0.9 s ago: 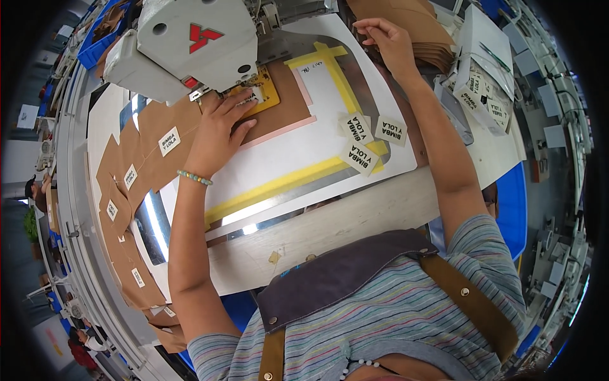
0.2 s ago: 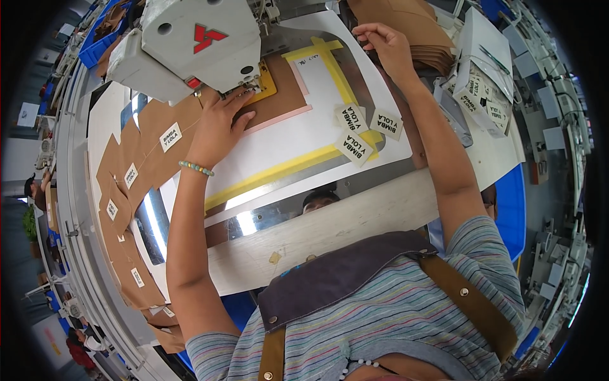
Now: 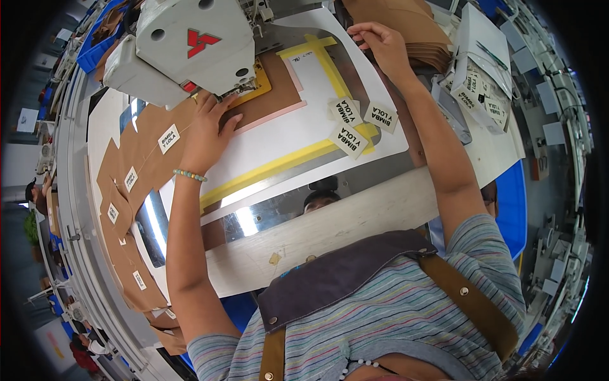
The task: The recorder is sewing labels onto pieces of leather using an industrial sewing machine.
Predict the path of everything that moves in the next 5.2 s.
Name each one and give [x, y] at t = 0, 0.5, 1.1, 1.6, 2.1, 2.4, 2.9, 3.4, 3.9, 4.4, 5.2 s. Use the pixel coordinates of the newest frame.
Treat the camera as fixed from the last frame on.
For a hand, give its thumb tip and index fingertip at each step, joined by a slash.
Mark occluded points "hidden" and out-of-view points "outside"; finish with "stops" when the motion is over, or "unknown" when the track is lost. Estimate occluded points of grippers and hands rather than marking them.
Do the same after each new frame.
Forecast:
brown leather piece with white label: [259, 101] [246, 110] [265, 113] [255, 115] [226, 127] [223, 140] [195, 135] [177, 135] [172, 137] [169, 144] [169, 144]
plain brown leather piece: [402, 15] [402, 15] [402, 15] [402, 15] [402, 15] [402, 15] [402, 15] [384, 14] [403, 10] [395, 11] [303, 88]
left hand: [237, 118]/[232, 99] [219, 136]/[207, 109] [245, 122]/[234, 110] [237, 112]/[229, 112] [197, 157]/[191, 159] [193, 177]/[188, 179] [186, 152]/[176, 140] [176, 149]/[163, 133] [211, 143]/[208, 125] [311, 138]/[292, 82] [314, 133]/[307, 113]
right hand: [363, 33]/[349, 31] [315, 84]/[300, 74] [298, 122]/[296, 114] [291, 120]/[290, 114] [298, 117]/[298, 108] [369, 60]/[372, 55] [397, 27]/[394, 13] [392, 6]/[398, 3] outside outside [317, 28]/[292, 18]

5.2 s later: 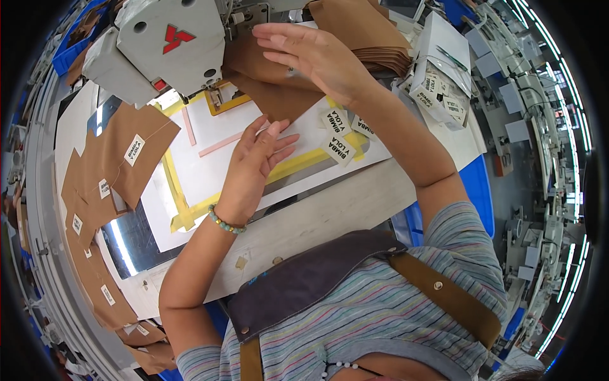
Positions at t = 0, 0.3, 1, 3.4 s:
plain brown leather piece: [271, 76] [270, 74] [326, 62] [231, 105]
left hand: [277, 131]/[270, 114] [278, 149]/[275, 123] [275, 118]/[285, 106] [209, 174]/[206, 140]
right hand: [285, 31]/[263, 21] [290, 59]/[295, 41] [353, 21]/[349, 13] [298, 140]/[289, 108]

